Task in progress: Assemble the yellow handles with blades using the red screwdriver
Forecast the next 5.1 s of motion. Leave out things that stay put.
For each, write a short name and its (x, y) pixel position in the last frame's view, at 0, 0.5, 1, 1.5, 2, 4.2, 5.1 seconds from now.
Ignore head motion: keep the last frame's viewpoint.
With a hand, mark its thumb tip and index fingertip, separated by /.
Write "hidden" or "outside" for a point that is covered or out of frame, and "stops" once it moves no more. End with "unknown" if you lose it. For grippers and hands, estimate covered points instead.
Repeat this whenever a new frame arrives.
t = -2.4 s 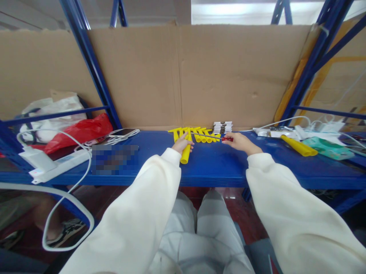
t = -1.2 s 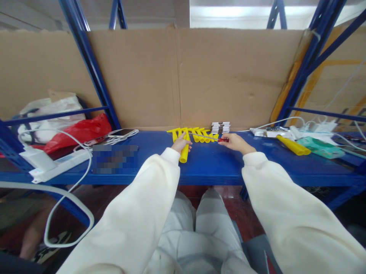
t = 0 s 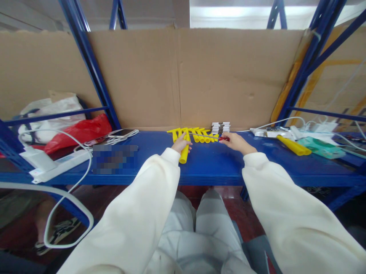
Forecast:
yellow scraper handle: (185, 150) (185, 150) (185, 150) (185, 150) (186, 149) (198, 147) (196, 149)
left hand: (192, 142)/(186, 132) (192, 143)/(186, 132) (191, 143)/(184, 132) (191, 143)/(187, 133) (192, 141)/(188, 130) (204, 141)/(201, 133) (199, 141)/(200, 135)
right hand: (220, 141)/(221, 141) (220, 141)/(222, 140) (220, 141)/(221, 139) (220, 141)/(224, 142) (221, 141)/(223, 141) (222, 147)/(223, 146) (226, 134)/(224, 133)

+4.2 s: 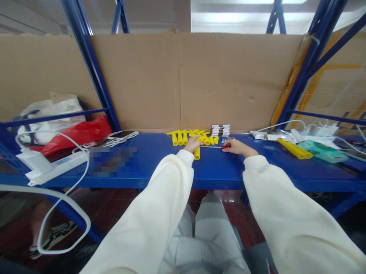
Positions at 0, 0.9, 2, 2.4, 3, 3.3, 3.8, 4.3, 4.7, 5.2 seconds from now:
black and white card sleeve: hidden hidden (223, 127) (221, 128) (220, 128) (219, 122) (210, 122) (205, 129) (202, 127) (206, 124)
left hand: (203, 143)/(201, 135) (199, 143)/(199, 138) (193, 138)/(193, 133) (194, 138)/(194, 134) (194, 139)/(195, 133) (192, 140)/(194, 133) (195, 132)/(195, 131) (202, 136)/(200, 136) (197, 133)/(195, 134) (189, 139)/(189, 136)
right hand: (222, 150)/(223, 149) (226, 136)/(224, 136) (222, 129)/(227, 126) (220, 127)/(224, 126) (223, 128)/(225, 129) (225, 124)/(227, 123) (219, 125)/(220, 124) (211, 131)/(213, 125) (210, 128)/(211, 129) (211, 126)/(215, 129)

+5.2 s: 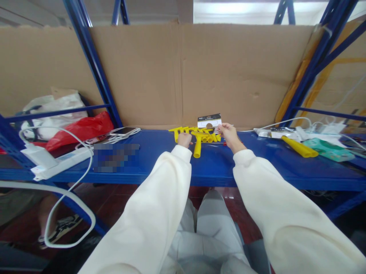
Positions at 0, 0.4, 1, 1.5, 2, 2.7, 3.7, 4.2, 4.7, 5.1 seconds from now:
yellow scraper handle: (198, 145) (199, 146) (200, 145) (186, 132) (183, 131) (190, 132) (203, 135) (208, 140) stops
black and white card sleeve: (209, 121) (212, 121) (213, 121) (212, 130) (214, 131) (202, 133) (201, 126) stops
left hand: (192, 136)/(192, 133) (200, 142)/(199, 142) (201, 139)/(200, 139) (186, 128)/(182, 128) (182, 128)/(177, 128) (187, 128)/(187, 130) (191, 125)/(192, 129) (199, 131)/(195, 132) (193, 127)/(196, 130) (194, 128)/(192, 126)
right hand: (214, 123)/(218, 126) (217, 122)/(222, 126) (219, 122)/(223, 125) (220, 123)/(227, 127) (223, 123)/(230, 127) (208, 128)/(215, 132) (210, 126)/(214, 129) (208, 129)/(211, 130) stops

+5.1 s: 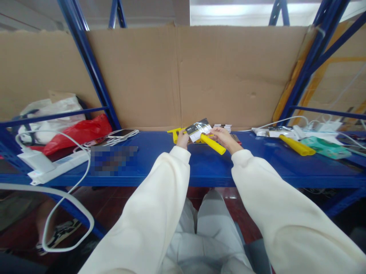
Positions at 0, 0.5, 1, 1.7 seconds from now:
left hand: (192, 129)/(190, 127) (196, 127)/(197, 129) (199, 131)/(197, 132) (191, 133)/(190, 131)
right hand: (207, 130)/(209, 131) (208, 129)/(212, 130) (207, 130)/(211, 131) (202, 142)/(204, 136)

